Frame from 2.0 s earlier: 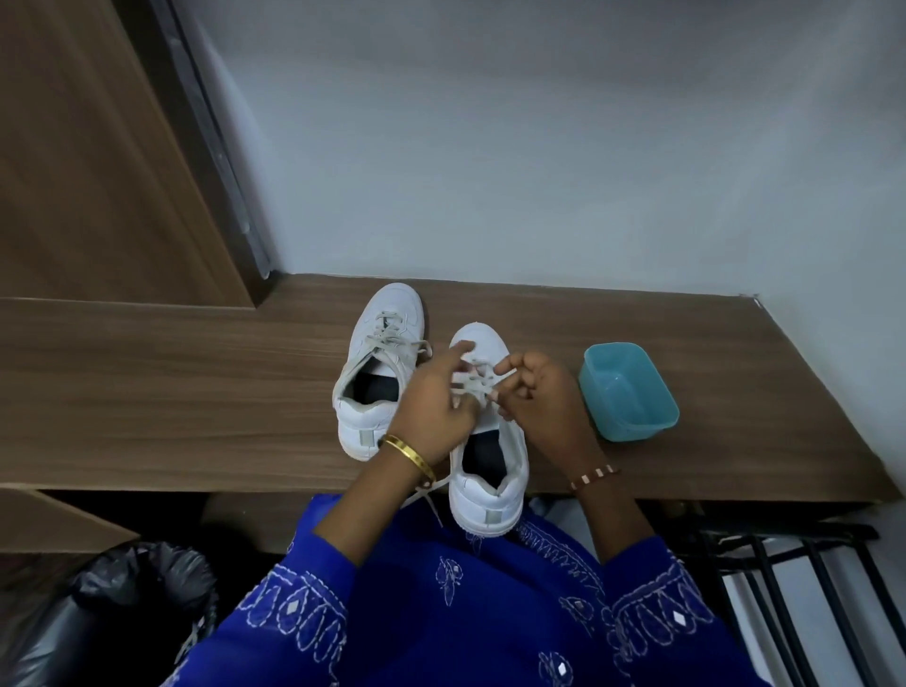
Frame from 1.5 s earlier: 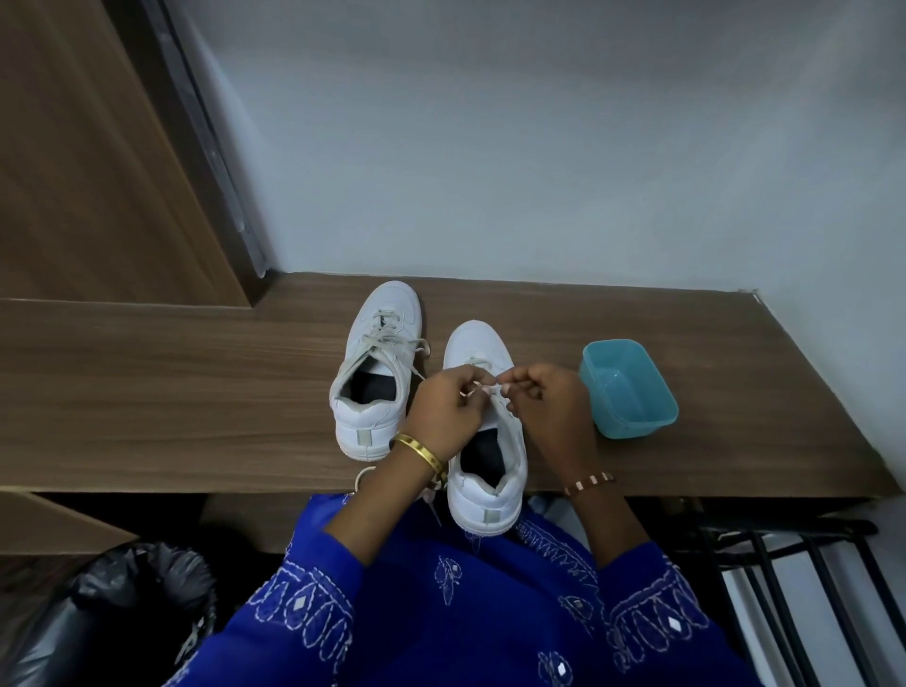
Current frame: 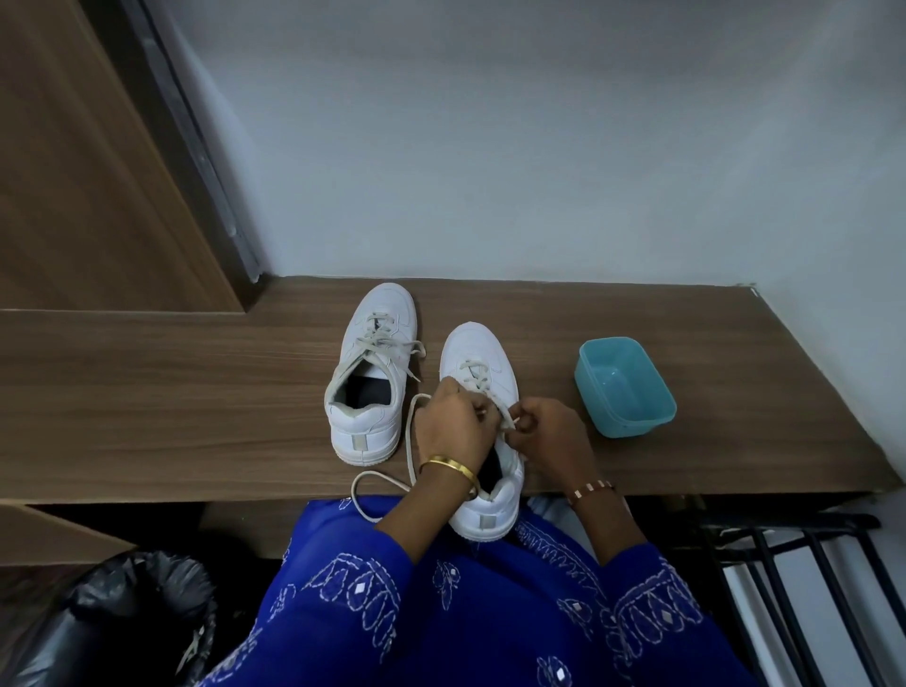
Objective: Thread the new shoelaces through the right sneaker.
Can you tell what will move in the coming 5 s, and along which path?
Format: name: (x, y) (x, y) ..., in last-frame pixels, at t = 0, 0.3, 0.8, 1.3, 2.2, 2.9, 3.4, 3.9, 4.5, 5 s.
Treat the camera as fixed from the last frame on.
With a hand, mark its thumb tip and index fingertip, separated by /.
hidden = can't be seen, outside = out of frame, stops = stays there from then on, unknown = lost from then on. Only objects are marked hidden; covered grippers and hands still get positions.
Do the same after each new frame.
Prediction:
left hand: (489, 399)/(487, 409) (491, 410)/(496, 411) (488, 397)/(487, 400) (471, 426)/(453, 390) (465, 418)/(450, 390) (460, 421)/(451, 392) (456, 417)/(453, 394) (474, 406)/(463, 383) (457, 415)/(450, 422) (460, 392)/(468, 400)
right hand: (506, 429)/(509, 415) (500, 431)/(508, 416) (512, 396)/(505, 403) (599, 333)/(593, 335) (494, 403)/(496, 411) (531, 386)/(527, 395) (500, 402)/(502, 416) (513, 396)/(514, 400) (504, 390)/(500, 407) (514, 400)/(513, 404)

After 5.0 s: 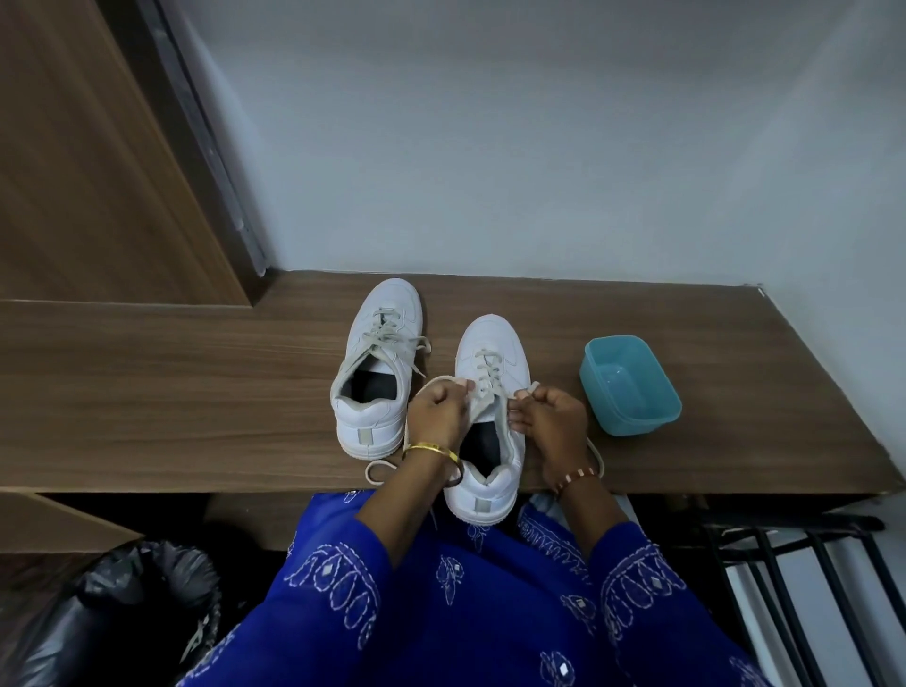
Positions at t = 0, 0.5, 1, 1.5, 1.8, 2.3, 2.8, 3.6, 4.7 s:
off-white shoelace: (490, 388) (488, 386) (500, 350) (495, 337) (499, 325) (493, 333) (490, 345) (493, 347) (491, 353)
left hand: (465, 388)/(474, 396) (443, 368)/(460, 369) (467, 262)/(493, 265) (507, 272)/(523, 299) (496, 266)/(509, 291) (472, 272)/(484, 297) (483, 289)/(501, 295) (483, 296)/(490, 290) (477, 300)/(492, 302)
right hand: (519, 397)/(518, 401) (527, 375)/(522, 375) (556, 225)/(541, 230) (528, 242)/(511, 262) (537, 279)/(533, 293) (560, 351)/(557, 372) (489, 340)/(496, 361) (505, 312)/(494, 317) (508, 312)/(497, 351)

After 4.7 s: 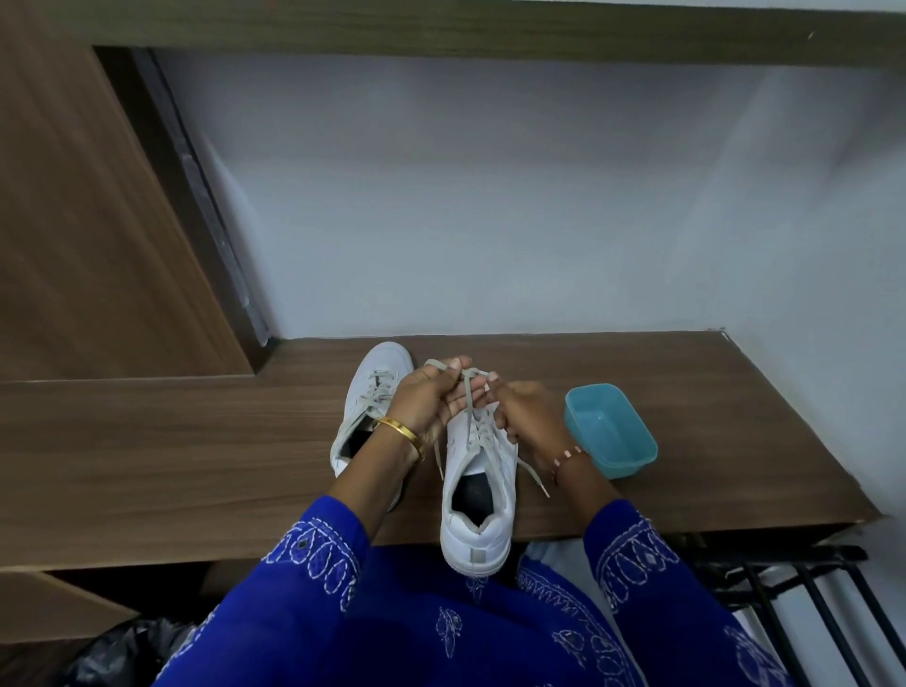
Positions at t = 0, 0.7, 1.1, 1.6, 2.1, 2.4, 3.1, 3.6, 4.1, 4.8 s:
off-white shoelace: (476, 409) (474, 407) (473, 412) (472, 412) (474, 415) (474, 414) (477, 391) (479, 427) (483, 438) (479, 441)
left hand: (460, 363)/(473, 364) (463, 362)/(476, 365) (453, 357)/(465, 356) (448, 354)/(459, 356) (450, 354)/(463, 356) (447, 354)/(460, 355) (438, 354)/(448, 351) (440, 392)/(430, 414) (435, 445)/(430, 427) (439, 429)/(436, 429)
right hand: (489, 371)/(481, 408) (474, 372)/(471, 402) (481, 386)/(467, 409) (503, 404)/(494, 410) (502, 431)/(482, 428) (500, 448)/(488, 435) (557, 337)/(559, 339) (538, 393)/(562, 404) (550, 444)/(567, 448) (506, 437)/(511, 442)

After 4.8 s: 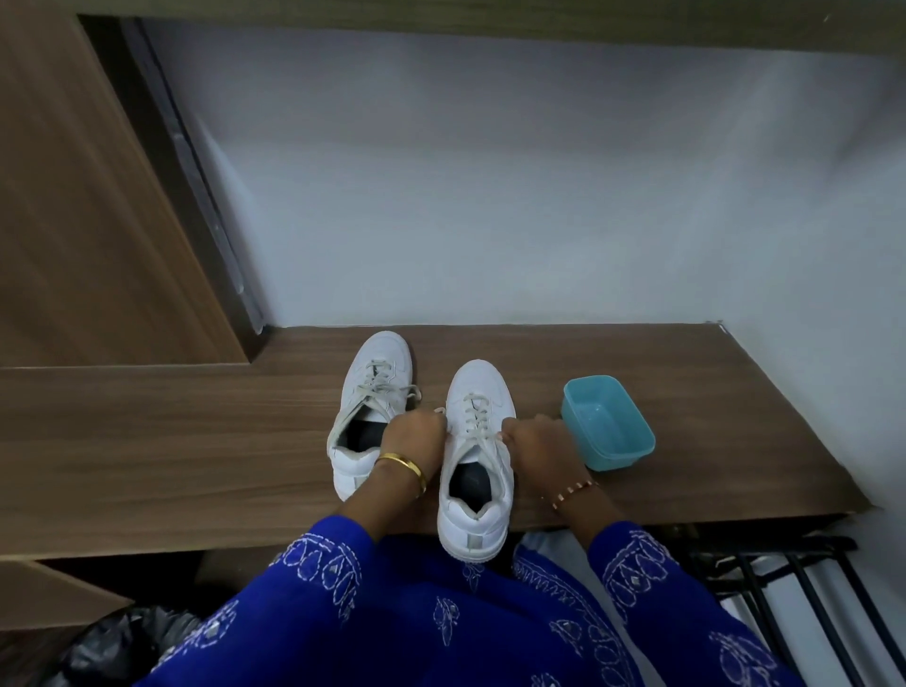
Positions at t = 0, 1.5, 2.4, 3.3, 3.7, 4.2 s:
off-white shoelace: (478, 432) (482, 381) (484, 385) (472, 400) (480, 403) (484, 404)
left hand: (438, 420)/(435, 419) (474, 346)/(489, 362) (493, 362)/(506, 372) (471, 367)/(491, 374) (486, 392)/(499, 379) (468, 395)/(494, 381)
right hand: (505, 429)/(510, 433) (488, 346)/(484, 350) (501, 354)/(500, 355) (483, 410)/(483, 418) (510, 360)/(492, 356) (486, 399)/(473, 397)

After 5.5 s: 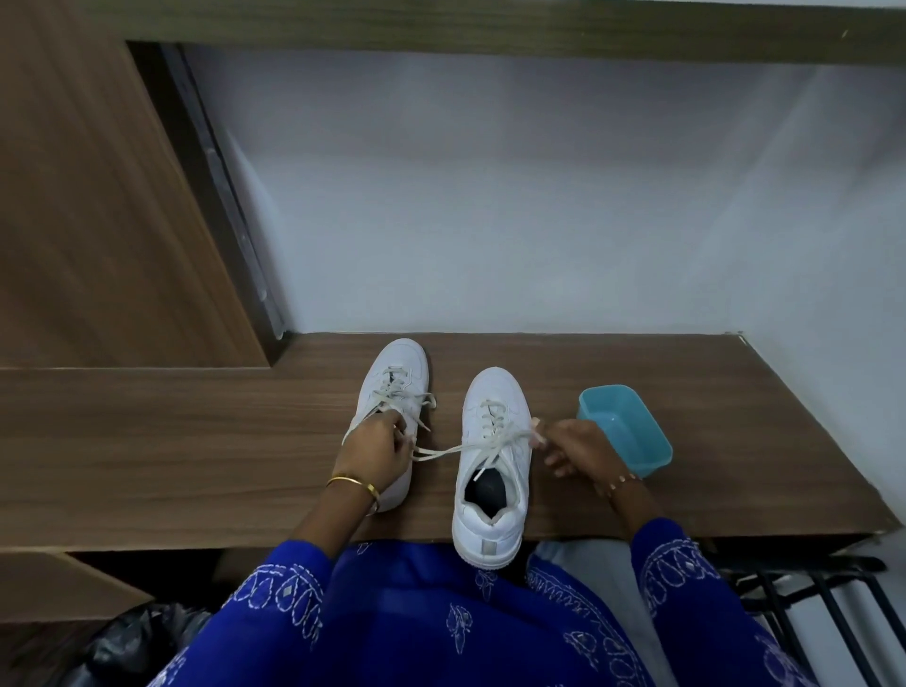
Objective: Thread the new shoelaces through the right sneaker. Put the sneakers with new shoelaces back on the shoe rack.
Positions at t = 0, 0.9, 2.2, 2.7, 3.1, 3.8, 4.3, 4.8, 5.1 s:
white sneaker: (493, 467) (491, 465) (488, 431) (488, 438) (490, 432) (501, 366) (664, 279) outside outside
white sneaker: (386, 422) (386, 432) (415, 428) (414, 438) (414, 431) (421, 347) (571, 224) outside outside
off-white shoelace: (491, 442) (494, 411) stops
left hand: (405, 432)/(401, 430) (404, 475)/(398, 468) (439, 472)/(429, 464) (434, 476)/(429, 464) (439, 479)/(429, 464) (447, 416)/(444, 409) (588, 328)/(580, 322) (891, 450)/(873, 427) outside
right hand: (533, 424)/(533, 448) (465, 498)/(498, 508) (472, 484)/(471, 455) (478, 483)/(472, 461) (475, 483)/(467, 465) (492, 412)/(489, 409) (621, 330)/(626, 341) outside outside

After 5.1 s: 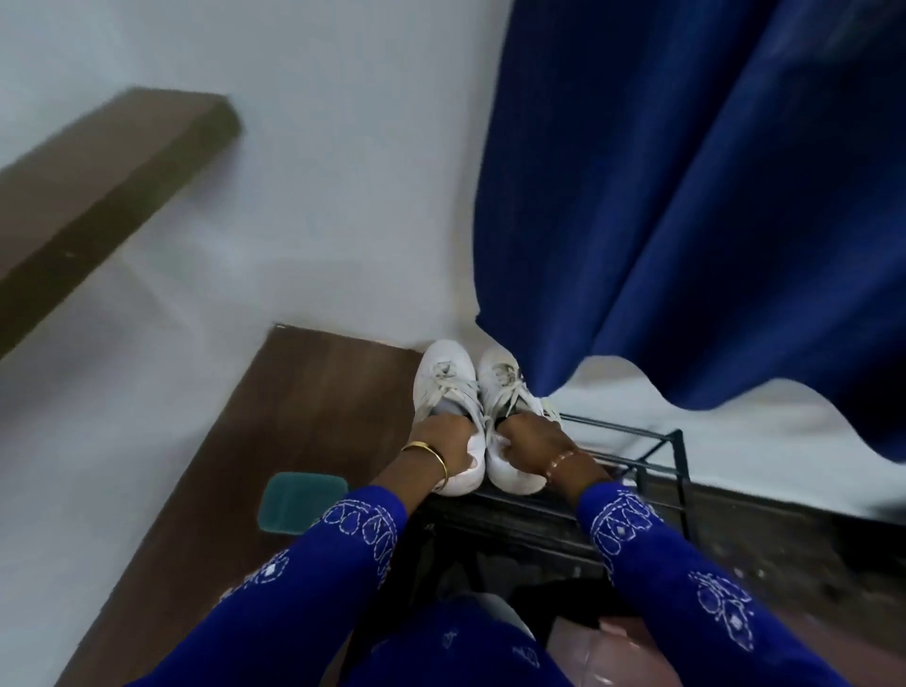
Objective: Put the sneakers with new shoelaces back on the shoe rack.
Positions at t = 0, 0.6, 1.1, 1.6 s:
white sneaker: (514, 419) (583, 466) (591, 460) (590, 459)
white sneaker: (447, 415) (524, 449) (538, 448) (537, 450)
left hand: (477, 454)/(469, 427) (541, 488)/(538, 472) (538, 543)/(541, 518) (549, 500)/(546, 492)
right hand: (502, 442)/(500, 438) (570, 492)/(567, 487) (579, 503)/(573, 502) (568, 496)/(574, 486)

